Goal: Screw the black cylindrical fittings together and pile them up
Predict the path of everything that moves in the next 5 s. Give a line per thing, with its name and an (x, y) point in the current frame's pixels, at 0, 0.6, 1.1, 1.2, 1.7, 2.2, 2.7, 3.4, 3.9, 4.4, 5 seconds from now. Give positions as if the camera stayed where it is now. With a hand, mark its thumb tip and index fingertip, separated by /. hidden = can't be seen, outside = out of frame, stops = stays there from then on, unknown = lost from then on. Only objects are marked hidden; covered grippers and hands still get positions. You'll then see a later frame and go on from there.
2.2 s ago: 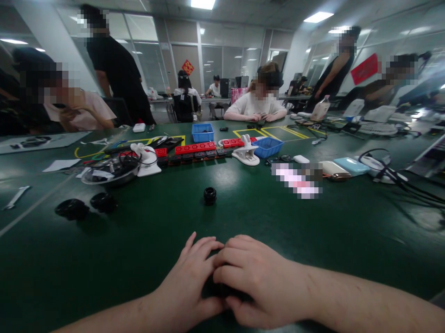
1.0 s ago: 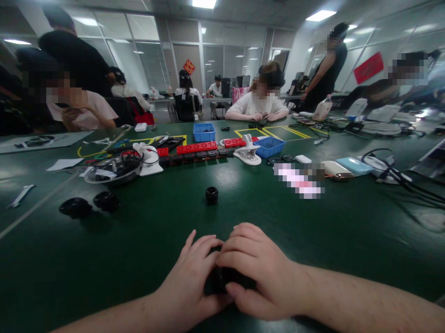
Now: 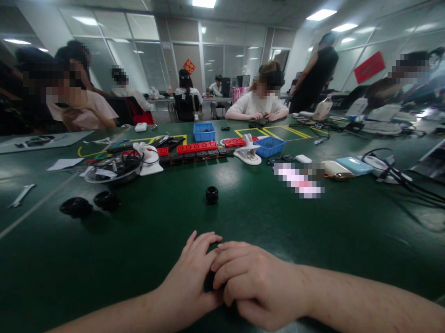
black cylindrical fitting body: (211, 281) (222, 276) (216, 282) (213, 282) (211, 283) (221, 277) (211, 282) (222, 276) (221, 282) (210, 284) (222, 279)
black round fitting cap: (222, 281) (234, 271) (234, 284) (230, 285) (228, 283) (232, 272) (222, 282) (233, 270) (234, 280) (225, 290) (233, 275)
right hand: (236, 301)/(231, 313) (219, 301)/(218, 263) (233, 295)/(221, 288) (235, 297)/(223, 297) (236, 295)/(215, 293) (223, 289)/(216, 267) (238, 305)/(218, 309) (216, 302)/(217, 257) (231, 294)/(219, 279) (236, 303)/(217, 306) (218, 310)/(218, 264)

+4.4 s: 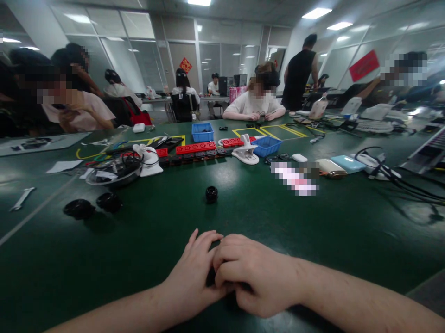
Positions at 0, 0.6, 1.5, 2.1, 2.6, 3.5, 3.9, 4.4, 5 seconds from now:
black cylindrical fitting body: (212, 277) (224, 272) (214, 277) (224, 269) (222, 272) (214, 276) (226, 269) (221, 274) (216, 277)
black round fitting cap: (227, 281) (234, 268) (225, 277) (236, 261) (234, 266) (227, 275) (235, 263) (234, 271) (233, 276)
right hand: (237, 292)/(220, 295) (221, 298)/(220, 258) (238, 302)/(229, 304) (226, 275)/(220, 251) (227, 278)/(222, 262) (235, 311)/(222, 302) (222, 293)/(220, 254) (233, 285)/(220, 269) (243, 287)/(218, 288)

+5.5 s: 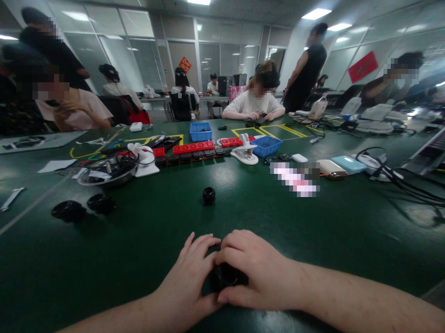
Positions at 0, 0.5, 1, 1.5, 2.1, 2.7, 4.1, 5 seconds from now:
black cylindrical fitting body: (221, 278) (210, 285) (217, 282) (218, 280) (210, 285) (224, 275) (219, 278) (212, 284)
black round fitting cap: (231, 275) (227, 286) (232, 280) (231, 277) (221, 285) (232, 269) (233, 267) (223, 283)
right hand: (219, 305)/(215, 267) (237, 302)/(216, 302) (225, 303)/(207, 274) (227, 288)/(215, 274) (236, 312)/(221, 320) (215, 298)/(218, 253) (219, 275)/(222, 261) (239, 304)/(226, 315)

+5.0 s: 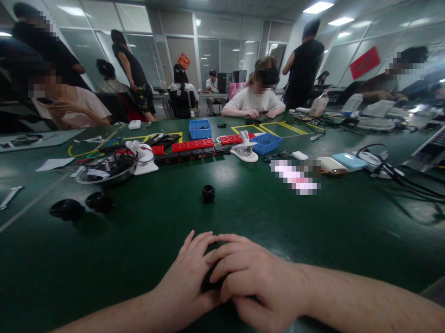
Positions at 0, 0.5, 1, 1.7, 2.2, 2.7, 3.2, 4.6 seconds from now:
black cylindrical fitting body: (211, 281) (221, 273) (217, 281) (211, 282) (220, 275) (217, 281) (215, 285) (237, 280)
black round fitting cap: (222, 281) (232, 267) (232, 280) (222, 282) (232, 272) (230, 280) (229, 285) (233, 285)
left hand: (223, 288)/(231, 253) (223, 287)/(231, 250) (222, 290)/(230, 259) (221, 290)/(230, 258) (219, 289)/(230, 251) (221, 290)/(231, 256) (226, 295)/(230, 252) outside/(244, 264)
right hand: (238, 302)/(226, 313) (219, 286)/(215, 264) (228, 291)/(217, 284) (235, 303)/(234, 313) (218, 297)/(211, 267) (225, 295)/(215, 280) (239, 294)/(211, 295) (239, 305)/(216, 275)

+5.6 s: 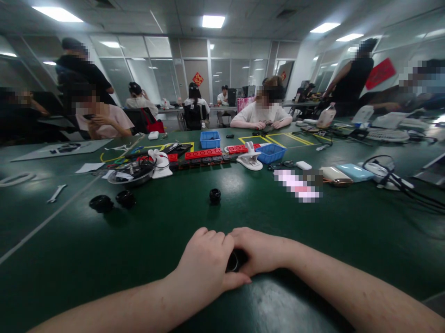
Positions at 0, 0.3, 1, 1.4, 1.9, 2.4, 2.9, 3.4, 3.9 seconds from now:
left hand: (250, 283)/(232, 253) (244, 287)/(244, 253) (230, 276)/(237, 260) (238, 273)/(226, 258) (237, 275)/(244, 256) (227, 276)/(249, 267) (241, 270)/(232, 256) (229, 270)/(244, 266) (237, 278)/(236, 257)
right hand: (239, 283)/(224, 261) (237, 283)/(219, 259) (236, 284)/(228, 263) (234, 285)/(230, 263) (234, 285)/(220, 260) (236, 289)/(227, 265) (234, 282)/(233, 264) (236, 287)/(225, 264) (235, 285)/(226, 263)

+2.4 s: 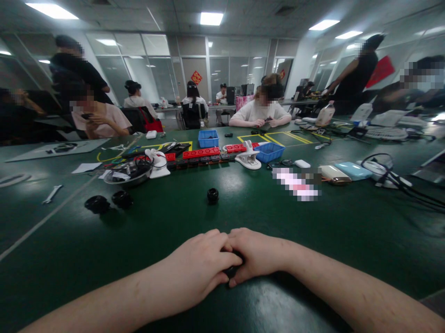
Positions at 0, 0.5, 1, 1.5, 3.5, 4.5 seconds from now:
black round fitting cap: (228, 269) (233, 261) (225, 265) (227, 263) (226, 264) (228, 259)
left hand: (223, 278)/(245, 268) (238, 271)/(229, 257) (224, 272)/(240, 267) (233, 280)/(233, 258) (229, 259)/(238, 243) (234, 271)/(217, 259)
right hand: (232, 291)/(223, 266) (231, 283)/(229, 265) (232, 289)/(221, 265) (232, 286)/(222, 264) (230, 288)/(215, 258) (229, 285)/(226, 261)

